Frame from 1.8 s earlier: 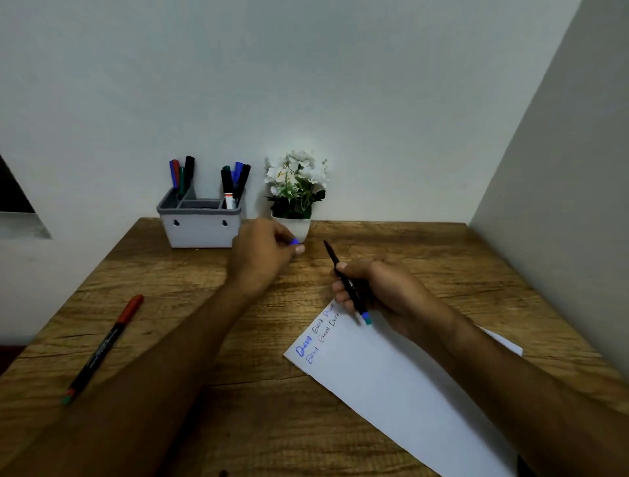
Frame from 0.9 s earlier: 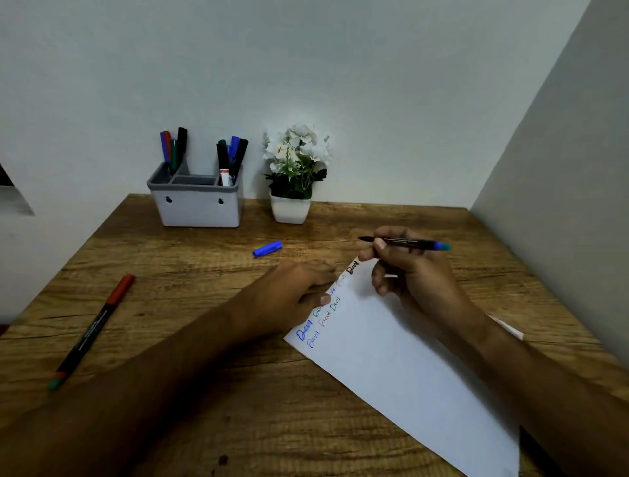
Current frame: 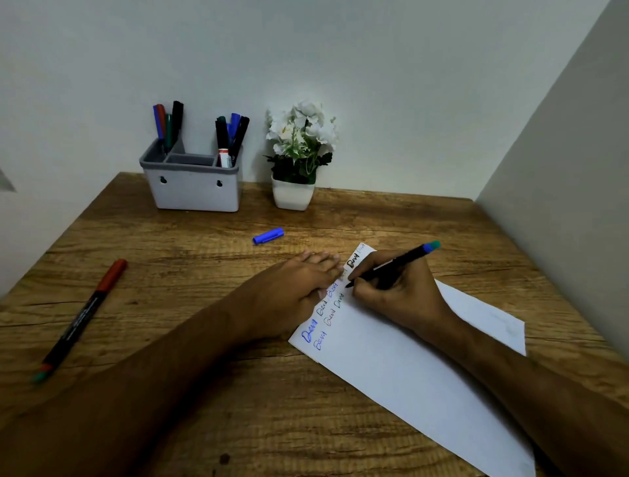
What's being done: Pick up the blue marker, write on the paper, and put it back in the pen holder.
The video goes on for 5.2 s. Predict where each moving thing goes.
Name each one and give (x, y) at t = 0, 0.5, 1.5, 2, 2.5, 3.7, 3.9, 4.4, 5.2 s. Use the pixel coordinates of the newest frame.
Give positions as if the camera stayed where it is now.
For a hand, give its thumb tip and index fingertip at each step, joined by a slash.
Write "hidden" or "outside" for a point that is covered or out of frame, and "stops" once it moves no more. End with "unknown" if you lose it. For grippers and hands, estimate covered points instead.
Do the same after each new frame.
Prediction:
blue marker with black barrel: (393, 265) (391, 269) (394, 261) (396, 261) (398, 255) (368, 217) (363, 224) (344, 238) (304, 214)
blue marker cap: (268, 236) (268, 236) (268, 236) (268, 236) (268, 236) (279, 231) (276, 225) (295, 220) (263, 186)
left hand: (324, 281)/(347, 257) (323, 282)/(347, 257) (325, 282)/(346, 257) (323, 282)/(346, 257) (324, 281)/(346, 257) (281, 231)/(281, 232) (278, 215)/(278, 209) (291, 223)/(296, 221) (253, 198)/(260, 177)
right hand: (355, 284)/(352, 283) (353, 287)/(350, 287) (358, 277)/(354, 275) (359, 274)/(356, 276) (366, 265)/(358, 269) (334, 225)/(331, 222) (333, 222)/(325, 219) (319, 230)/(315, 219) (278, 219)/(280, 189)

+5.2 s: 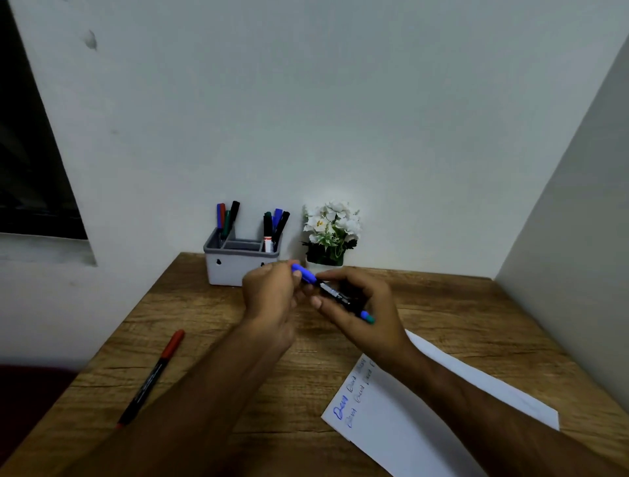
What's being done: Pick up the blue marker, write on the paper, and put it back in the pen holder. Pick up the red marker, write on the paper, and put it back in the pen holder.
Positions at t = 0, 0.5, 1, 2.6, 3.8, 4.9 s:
blue marker with black barrel: (336, 295) (255, 255) (219, 212) (220, 230) stops
blue marker cap: (304, 272) (257, 223) (221, 185) (221, 214) stops
red marker with black barrel: (151, 379) (151, 379) (151, 379) (174, 374) (366, 350) (445, 295)
red marker cap: (173, 344) (173, 344) (173, 344) (195, 342) (300, 286) (324, 314)
left hand: (294, 281)/(300, 264) (249, 238)/(242, 217) (217, 201)/(216, 194) (207, 328)/(211, 316) (302, 282)/(313, 284) (357, 371)/(370, 342)
right hand: (315, 301)/(318, 276) (254, 256)/(256, 249) (220, 206)/(222, 202) (241, 310)/(242, 306) (351, 331)/(347, 348) (416, 314)/(409, 300)

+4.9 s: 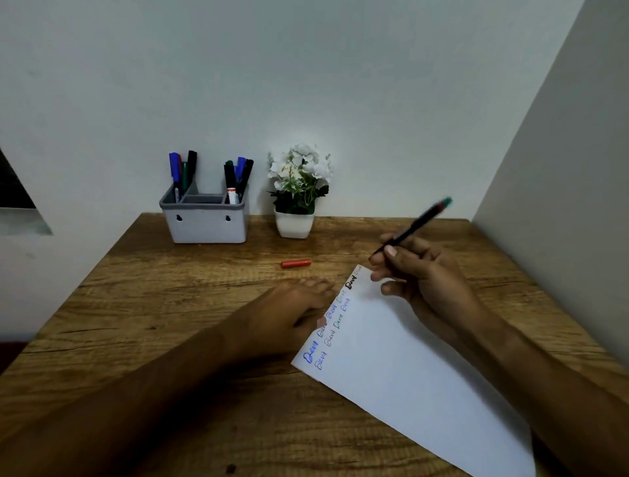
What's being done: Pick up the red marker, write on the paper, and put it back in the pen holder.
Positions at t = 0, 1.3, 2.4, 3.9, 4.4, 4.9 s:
red marker with black barrel: (411, 229) (389, 286) (390, 282) (393, 270) (379, 234) (370, 232)
red marker cap: (295, 264) (295, 264) (295, 264) (295, 264) (300, 256) (305, 249)
left hand: (328, 315)/(341, 286) (324, 327)/(343, 297) (323, 330)/(341, 298) (324, 328)/(341, 296) (313, 272)/(328, 270) (306, 257)/(308, 259)
right hand: (384, 254)/(378, 240) (359, 300)/(352, 301) (362, 294)/(358, 296) (367, 279)/(362, 286) (351, 242)/(347, 247) (343, 235)/(341, 235)

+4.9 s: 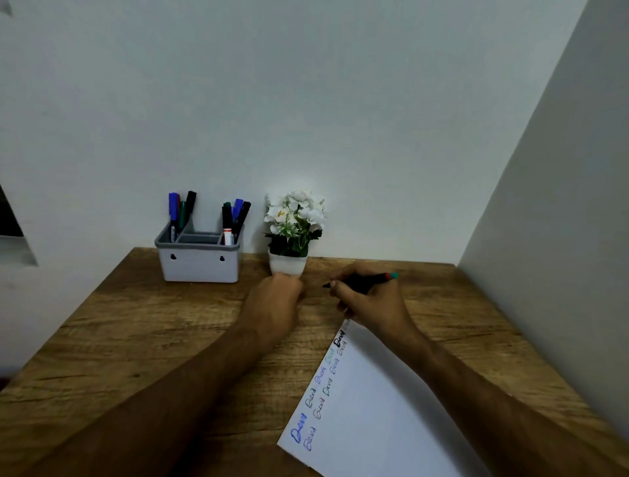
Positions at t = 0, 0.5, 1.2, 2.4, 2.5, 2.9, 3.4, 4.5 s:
red marker with black barrel: (362, 281) (354, 307) (348, 296) (163, 204) (159, 195) (166, 218) (165, 221) (171, 231)
red marker cap: (298, 294) (304, 287) (308, 288) (177, 173) (172, 165) (172, 199) (168, 206) (174, 217)
white sheet of paper: (388, 425) (388, 425) (388, 425) (388, 425) (388, 425) hidden hidden (407, 463)
left hand: (298, 300)/(300, 302) (301, 286)/(299, 284) (305, 294)/(309, 287) (175, 196)/(174, 183) (170, 187)/(170, 176) (174, 206)/(173, 199) (165, 220)/(168, 209) (312, 398)/(321, 359)
right hand: (336, 282)/(333, 282) (332, 295)/(324, 287) (316, 284)/(328, 295) (181, 202)/(183, 191) (175, 193)/(177, 183) (182, 209)/(188, 205) (190, 219)/(184, 207) (365, 358)/(370, 357)

